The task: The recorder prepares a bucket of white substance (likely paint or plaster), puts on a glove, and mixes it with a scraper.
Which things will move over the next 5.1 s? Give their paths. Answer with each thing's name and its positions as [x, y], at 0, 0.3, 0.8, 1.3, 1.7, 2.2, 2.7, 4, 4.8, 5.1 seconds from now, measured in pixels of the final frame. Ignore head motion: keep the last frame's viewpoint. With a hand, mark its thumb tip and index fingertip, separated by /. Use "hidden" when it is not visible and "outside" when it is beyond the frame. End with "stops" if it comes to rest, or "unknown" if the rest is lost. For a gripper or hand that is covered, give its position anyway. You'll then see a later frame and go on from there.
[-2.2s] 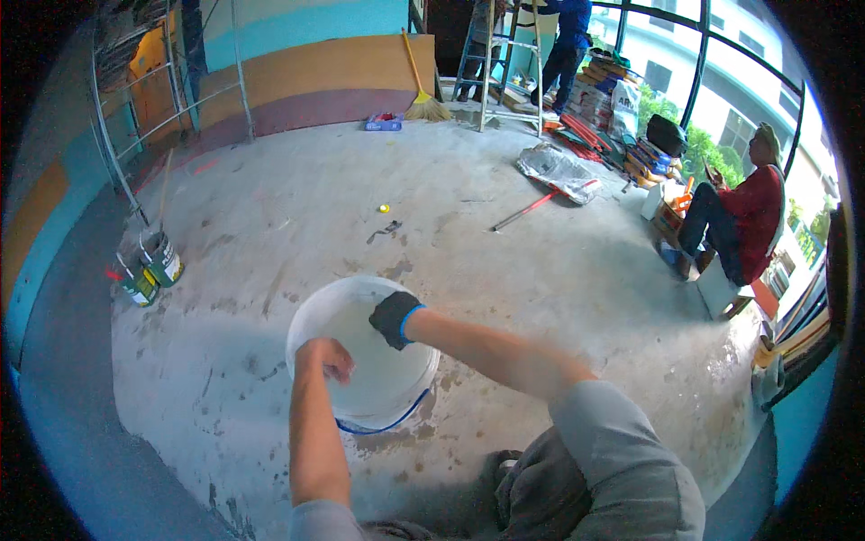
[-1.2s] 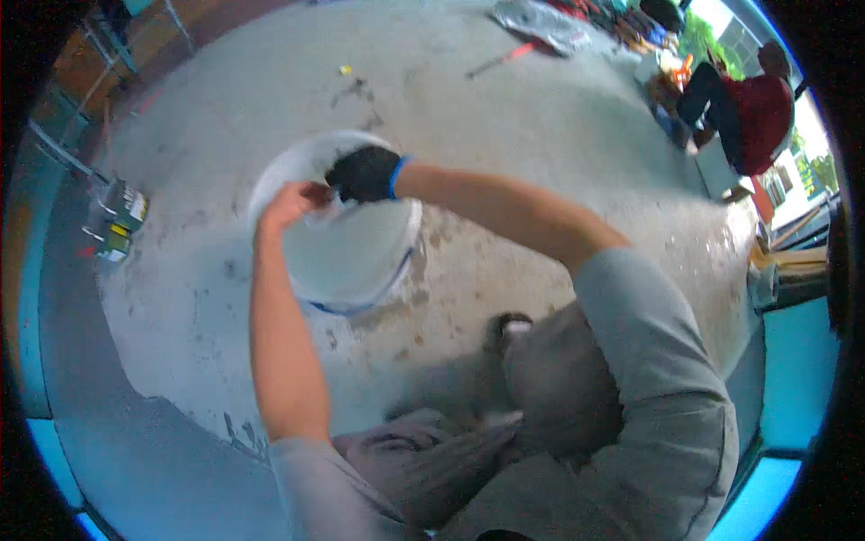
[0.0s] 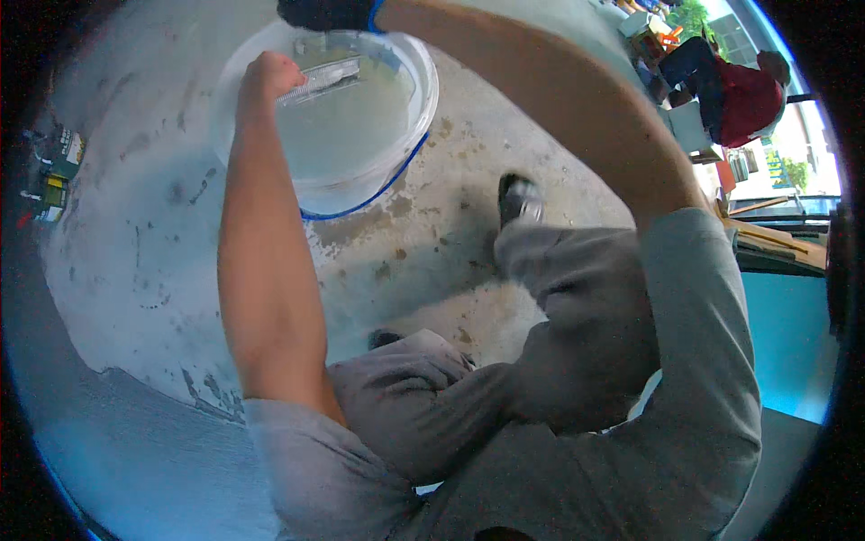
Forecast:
white plastic bucket with blue handle: [331, 115] [331, 115] [331, 115] [331, 115] [331, 115] [331, 115] [331, 115] [328, 112] [392, 89] [440, 84]
flat metal scraper: [319, 81] [318, 75] [306, 87] [288, 97] [290, 97] [271, 94] [245, 103] [238, 81] [291, 47] [379, 30]
black slide sandal with white logo: [519, 199] [519, 199] [519, 199] [535, 158] [539, 159] [565, 186] [553, 271] hidden hidden hidden
left hand: [301, 83]/[290, 74] [296, 83]/[290, 69] [287, 90]/[276, 83] [274, 98]/[264, 92] [276, 95]/[265, 91] [258, 88]/[252, 88] [225, 95]/[218, 95] [218, 79]/[204, 80] [273, 52]/[247, 55] [371, 19]/[349, 4]
right hand: [290, 4]/outside [351, 17]/[353, 2] [447, 16]/[444, 0] [523, 125]/[523, 119] [537, 123]/[538, 121] [596, 159]/[591, 149] [581, 222]/[575, 217] [456, 80]/[442, 76] outside [422, 57]/[392, 2]

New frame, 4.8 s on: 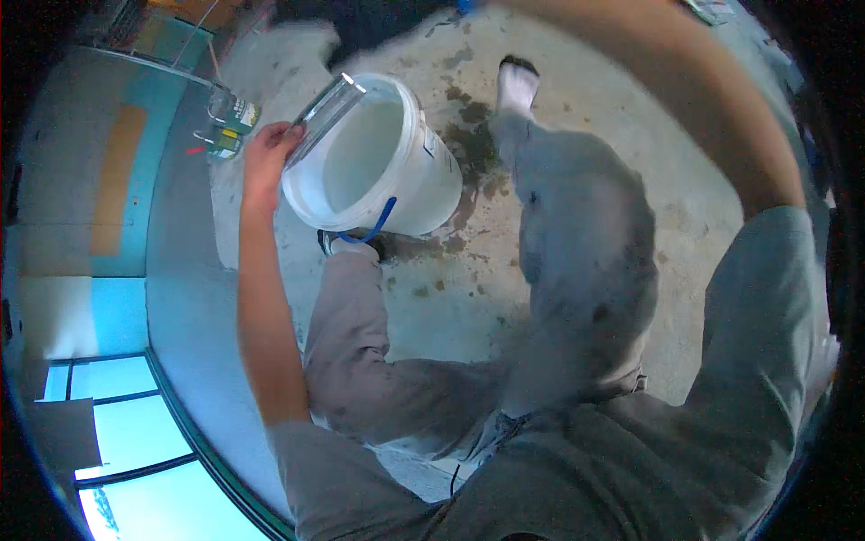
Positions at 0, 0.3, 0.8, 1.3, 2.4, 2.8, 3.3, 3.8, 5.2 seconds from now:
white plastic bucket with blue handle: [372, 160] [372, 168] [365, 176] [361, 180] [360, 174] [359, 179] [341, 186] [361, 175] [363, 170]
flat metal scraper: [322, 118] [345, 115] [432, 169] [419, 166] [426, 149] [422, 164] [414, 191] [442, 166] [444, 166]
left hand: [299, 130]/[293, 126] [342, 104]/[338, 87] [313, 116]/[300, 113] [286, 137]/[286, 139] [285, 140]/[286, 145] [284, 145]/[284, 152] [262, 175]/[262, 164] [291, 152]/[292, 160] [286, 157]/[286, 162]
right hand: [352, 53]/[279, 35] [393, 129]/[336, 95] [431, 204]/[437, 162] [418, 199]/[424, 167] [427, 171]/[433, 138] [426, 188]/[431, 163] [410, 209]/[409, 173] [436, 197]/[445, 154] [451, 196]/[443, 145]

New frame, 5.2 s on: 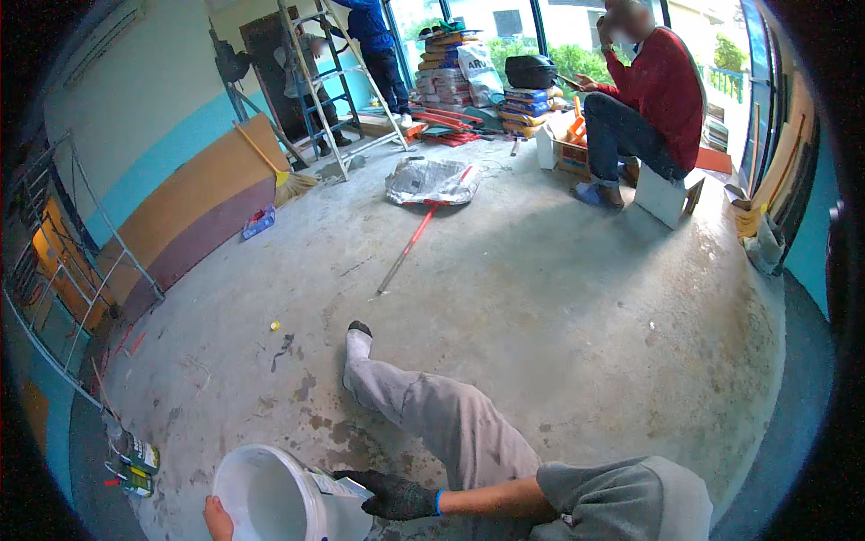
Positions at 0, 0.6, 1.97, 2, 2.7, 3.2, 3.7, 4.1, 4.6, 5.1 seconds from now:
white plastic bucket with blue handle: [286, 500] [286, 500] [286, 506] [287, 509] [281, 508] [280, 506] [282, 492] [260, 482] [275, 506] [310, 510]
flat metal scraper: [351, 488] [353, 485] [348, 415] [346, 416] [354, 415] [338, 367] [352, 355] [364, 346] [603, 309] [638, 237]
left hand: [215, 500]/[216, 503] [218, 497]/[223, 501] [215, 505]/[212, 511] [215, 506]/[213, 512] outside [189, 509]/[197, 506] [208, 518]/[218, 517] [220, 510]/[228, 516] [254, 520]/[260, 528] [293, 529]/[304, 535]
right hand: [369, 506]/[341, 473] [369, 502]/[345, 471] [334, 425]/[335, 423] [333, 426]/[337, 427] [339, 425]/[334, 419] [323, 370]/[326, 367] [277, 316]/[276, 311] [356, 360]/[364, 344] [606, 331]/[602, 302] [631, 245]/[644, 258]

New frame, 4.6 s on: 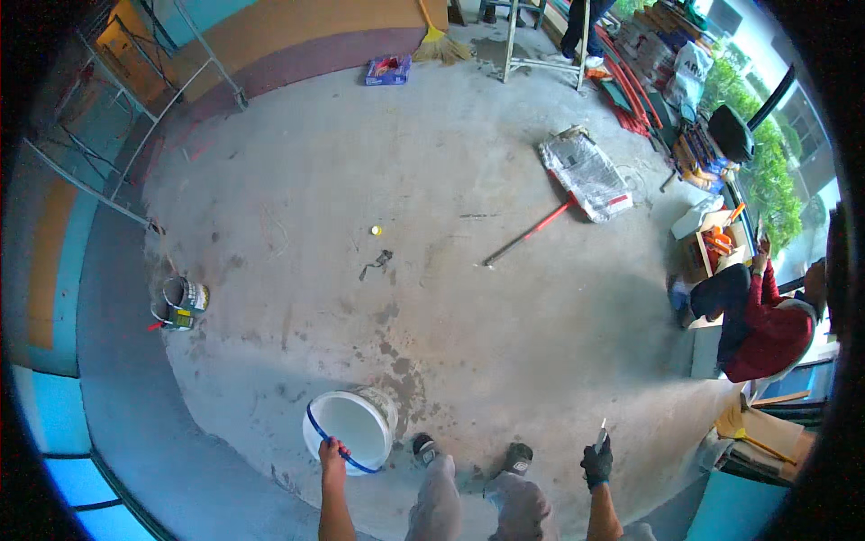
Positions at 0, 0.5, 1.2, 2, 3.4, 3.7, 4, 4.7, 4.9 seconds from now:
white plastic bucket with blue handle: [350, 429] [366, 425] [308, 384] [236, 177] [264, 53] [278, 51] [295, 45] [340, 44] [354, 42]
flat metal scraper: [600, 437] [649, 432] [553, 230] [410, 65] [366, 26] [359, 50] [330, 85] hidden hidden
left hand: [334, 437]/[334, 442] [348, 435]/[356, 443] [285, 401]/[292, 409] [219, 187]/[220, 193] [256, 52]/[254, 57] [267, 50]/[266, 54] [287, 45]/[288, 45] [328, 43]/[325, 45] [337, 42]/[336, 44]
right hand: [588, 451]/[605, 431] [640, 436]/[640, 438] [571, 224]/[580, 219] [401, 68]/[415, 67] [354, 25]/[372, 30] [349, 48]/[367, 52] [329, 81]/[326, 88] [409, 34]/[416, 47] [412, 45]/[418, 58]

